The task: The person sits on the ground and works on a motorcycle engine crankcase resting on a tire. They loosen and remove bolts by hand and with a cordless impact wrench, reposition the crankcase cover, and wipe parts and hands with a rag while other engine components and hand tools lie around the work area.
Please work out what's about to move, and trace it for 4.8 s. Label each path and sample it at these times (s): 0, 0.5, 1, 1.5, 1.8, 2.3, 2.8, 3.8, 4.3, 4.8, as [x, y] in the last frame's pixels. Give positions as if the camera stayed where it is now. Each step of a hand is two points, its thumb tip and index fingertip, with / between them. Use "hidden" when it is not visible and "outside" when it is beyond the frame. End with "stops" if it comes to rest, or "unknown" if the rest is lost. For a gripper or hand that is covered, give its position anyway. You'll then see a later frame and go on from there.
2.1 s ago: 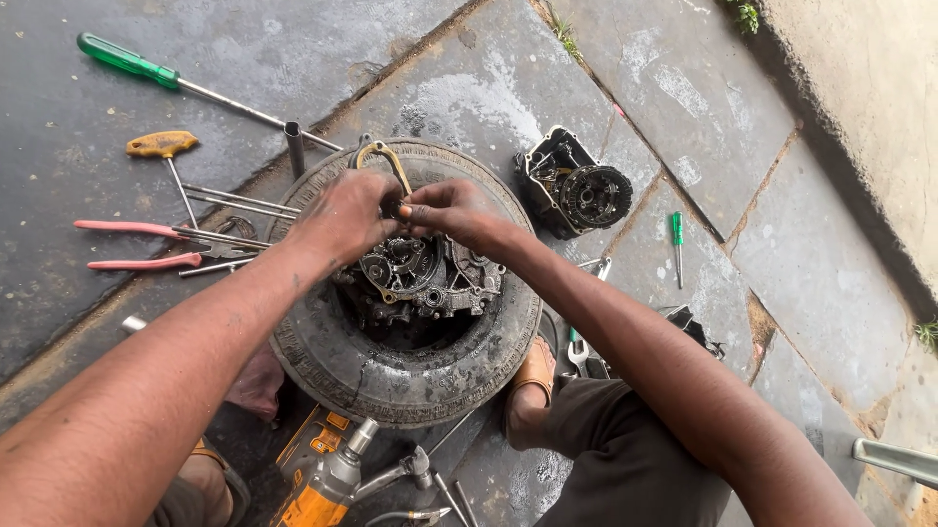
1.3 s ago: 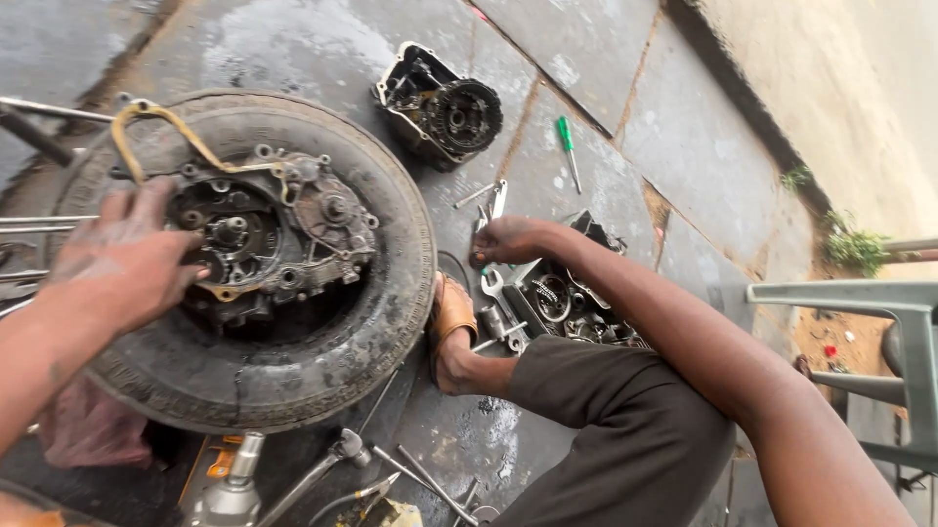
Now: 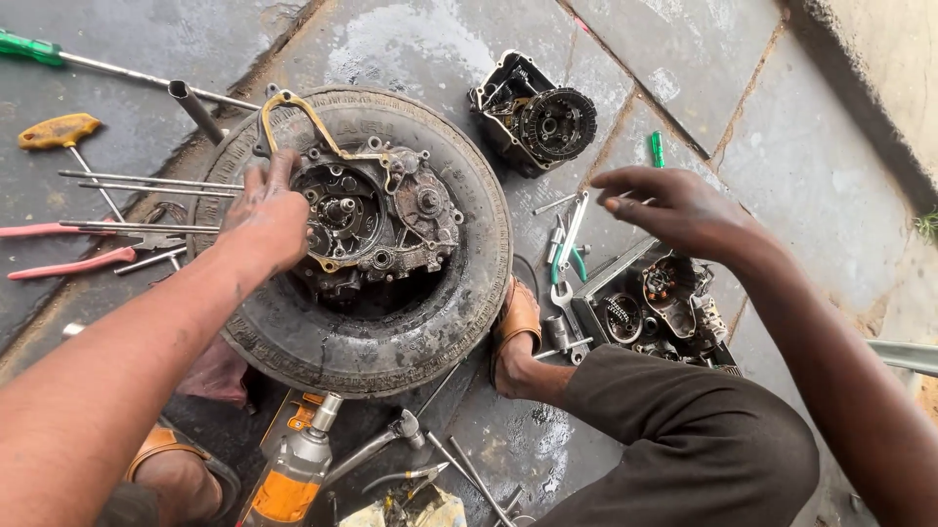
motorcycle engine crankcase: [366, 209] [363, 211] [357, 216] [349, 222] [349, 222] [349, 222] [349, 222] [348, 238] [348, 233] [359, 244]
maroon rag: [217, 375] [217, 375] [217, 375] [217, 375] [217, 375] [132, 383] [204, 375] [140, 352] stops
left hand: [285, 241]/[291, 206] [288, 243]/[292, 229] [274, 181]/[285, 158] [228, 211]/[231, 201] [173, 263]/[172, 242] [152, 287]/[96, 302] [219, 301]/[219, 311] [206, 277]/[223, 257] [169, 265]/[236, 237] [253, 215]/[238, 219]
right hand: [614, 206]/[599, 187] [466, 307]/[453, 271] [460, 290]/[443, 257] [430, 363]/[394, 350] [212, 414]/[169, 386] [166, 366]/[164, 358] [218, 342]/[234, 325] [281, 138]/[300, 152] [326, 74]/[302, 123] [331, 91]/[331, 135]

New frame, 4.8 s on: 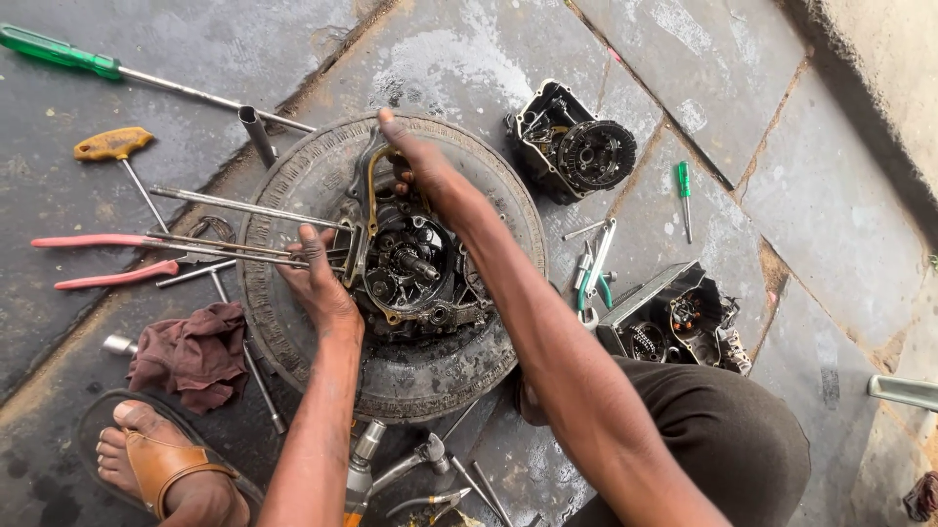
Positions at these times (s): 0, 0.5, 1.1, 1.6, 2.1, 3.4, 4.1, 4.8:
motorcycle engine crankcase: [413, 266] [422, 274] [418, 282] [436, 301] [443, 312] [487, 307] [436, 322] [387, 331]
orange cordless impact wrench: [358, 480] [358, 480] [358, 480] [358, 480] [358, 480] outside [225, 522] [225, 522]
left hand: [312, 235]/[288, 234] [315, 257]/[313, 264] [273, 288]/[275, 257] [275, 279]/[281, 262] [291, 348]/[288, 379] [287, 439]/[260, 441] [293, 279]/[248, 301] [265, 308]/[217, 309]
right hand: [393, 116]/[383, 155] [387, 147]/[408, 195] [417, 205]/[422, 263] [387, 239]/[376, 271] [385, 238]/[391, 286] [384, 256]/[380, 274] [335, 345]/[367, 364] [489, 297]/[468, 288]

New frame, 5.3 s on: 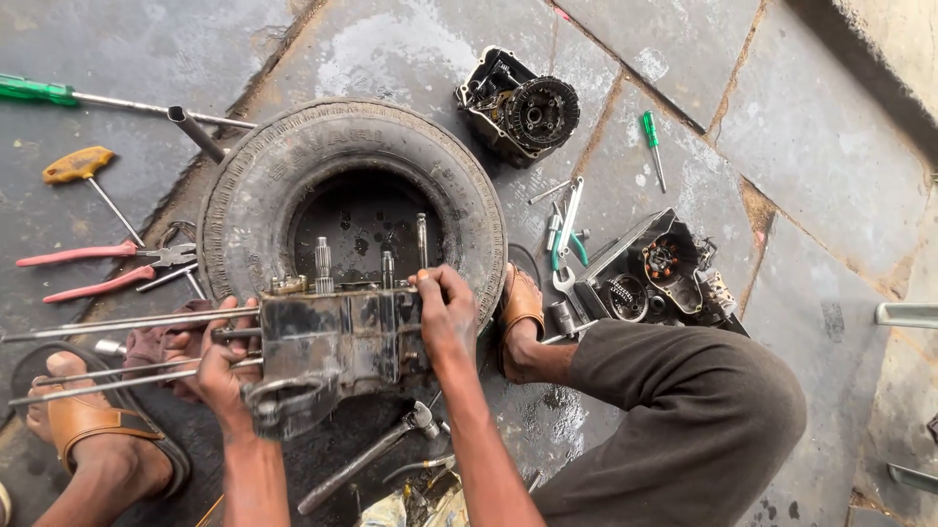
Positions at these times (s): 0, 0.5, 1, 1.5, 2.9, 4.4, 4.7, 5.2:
motorcycle engine crankcase: [344, 340] [351, 336] [348, 339] [357, 315] [366, 269] [369, 273] [368, 273] [367, 332]
left hand: [237, 349]/[229, 308] [243, 366]/[196, 337] [224, 361]/[193, 305] [236, 306]/[218, 271] [252, 262]/[252, 276] [252, 262]/[221, 270] [241, 270]/[210, 266] [239, 344]/[212, 323]
right hand: [428, 274]/[416, 289] [423, 315]/[420, 309] [432, 322]/[423, 318] [437, 282]/[429, 281] [412, 260]/[423, 208] [445, 209]/[439, 217] [434, 217]/[424, 235] [460, 265]/[441, 279]

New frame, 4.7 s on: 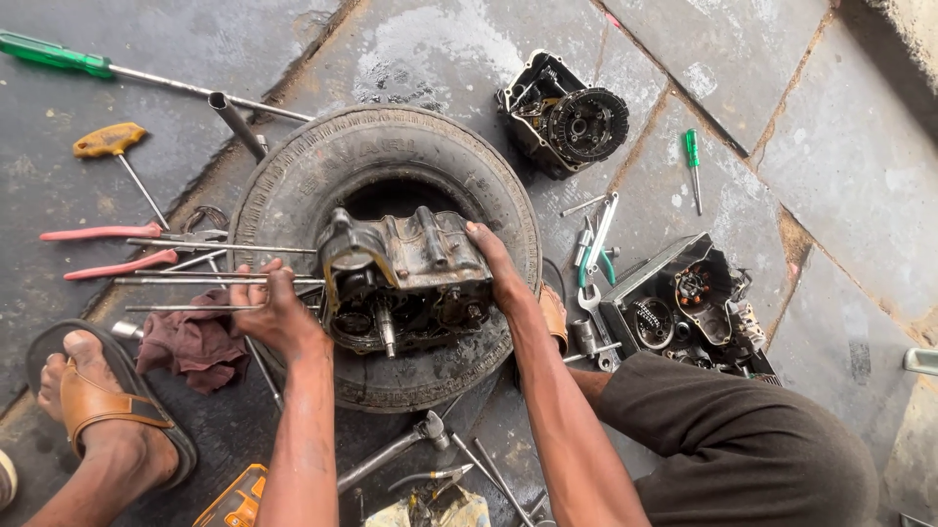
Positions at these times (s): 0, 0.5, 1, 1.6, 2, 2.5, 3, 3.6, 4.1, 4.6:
motorcycle engine crankcase: [405, 278] [404, 339] [397, 377] stops
left hand: [281, 268]/[248, 262] [277, 345]/[251, 322] [269, 412]/[250, 378] [262, 431]/[258, 404] [266, 431]/[263, 403] [265, 429]/[266, 397] [268, 427]/[266, 402] [269, 423]/[263, 403] [259, 419]/[256, 401] [261, 421]/[259, 401]
right hand: [473, 224]/[460, 241] [500, 276]/[478, 289] [511, 321]/[474, 329] [492, 328]/[462, 340] [482, 330]/[464, 343] [486, 333]/[471, 340] [485, 337]/[472, 343] [485, 338]/[477, 345] [483, 376]/[480, 321] [480, 355]/[477, 324]

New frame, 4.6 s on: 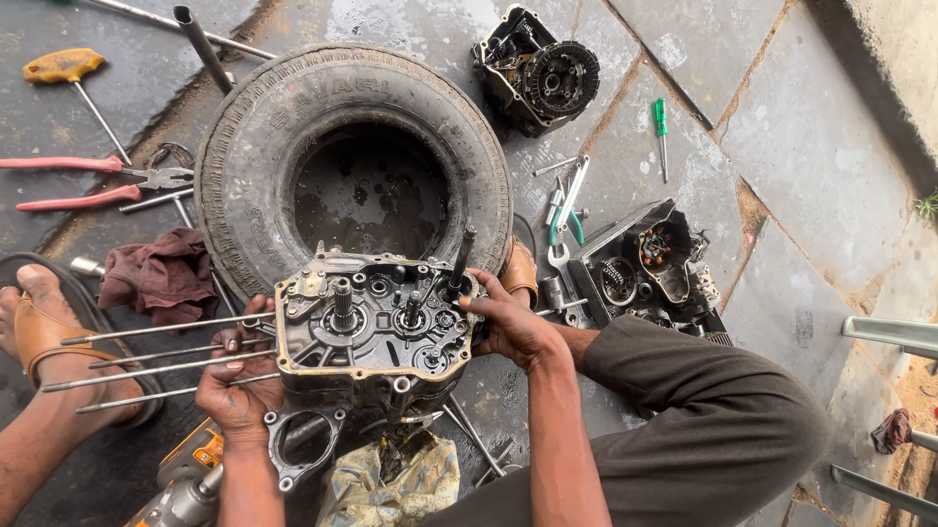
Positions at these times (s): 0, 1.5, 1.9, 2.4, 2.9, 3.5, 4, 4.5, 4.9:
motorcycle engine crankcase: [374, 325] [381, 320] [378, 303] [374, 253] [368, 245] [374, 230] [378, 227] [382, 217] [373, 213]
chrome socket extension bar: [86, 268] [86, 268] [86, 268] [86, 268] [86, 268] [86, 268] [86, 268] [86, 268] [76, 287]
left hand: [238, 365]/[236, 345] [241, 333]/[232, 324] [237, 303]/[226, 314] [239, 253]/[240, 243] [227, 220]/[229, 233] [244, 213]/[255, 238] [254, 254]/[209, 197] [278, 260]/[241, 210] [155, 274]/[114, 256]
right hand: [465, 302]/[462, 273] [479, 272]/[471, 272] [477, 261]/[458, 254] [478, 256]/[462, 227] [470, 229]/[453, 231] [480, 185]/[480, 202] [481, 182]/[480, 204] [510, 146]/[500, 156] [450, 174]/[463, 160]

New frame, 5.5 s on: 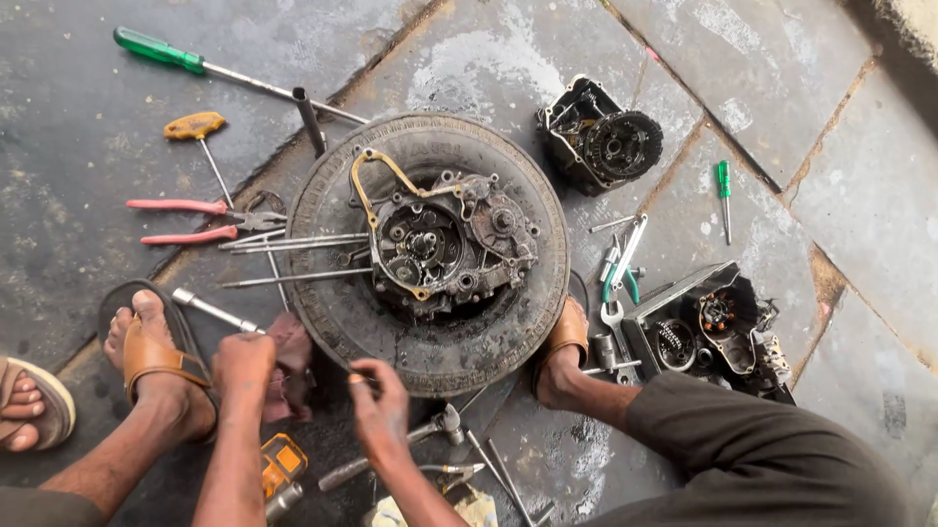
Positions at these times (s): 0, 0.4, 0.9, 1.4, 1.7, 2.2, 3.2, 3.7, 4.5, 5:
maroon rag: [289, 366] [329, 322] [325, 321] [405, 324] [434, 383] [397, 428] stops
small chrome socket: [613, 255] [613, 255] [613, 255] [613, 255] [613, 255] [613, 255] [613, 255] [616, 253] [621, 251] [496, 343]
left hand: [271, 343]/[274, 341] [359, 343]/[328, 321] [309, 326]/[329, 329] [369, 351]/[410, 337] [330, 318]/[318, 328] [302, 355]/[288, 359] [376, 426]/[361, 422] [326, 433]/[310, 419] [460, 402]/[444, 371] [485, 359]/[467, 318]
right hand: [370, 380]/[369, 370] [370, 364]/[338, 344] [431, 353]/[341, 333] [408, 339]/[402, 326] [441, 364]/[440, 345] [935, 509]/[935, 483] [641, 418]/[639, 409] [584, 273]/[599, 244] [611, 259]/[612, 251] [491, 335]/[478, 315]

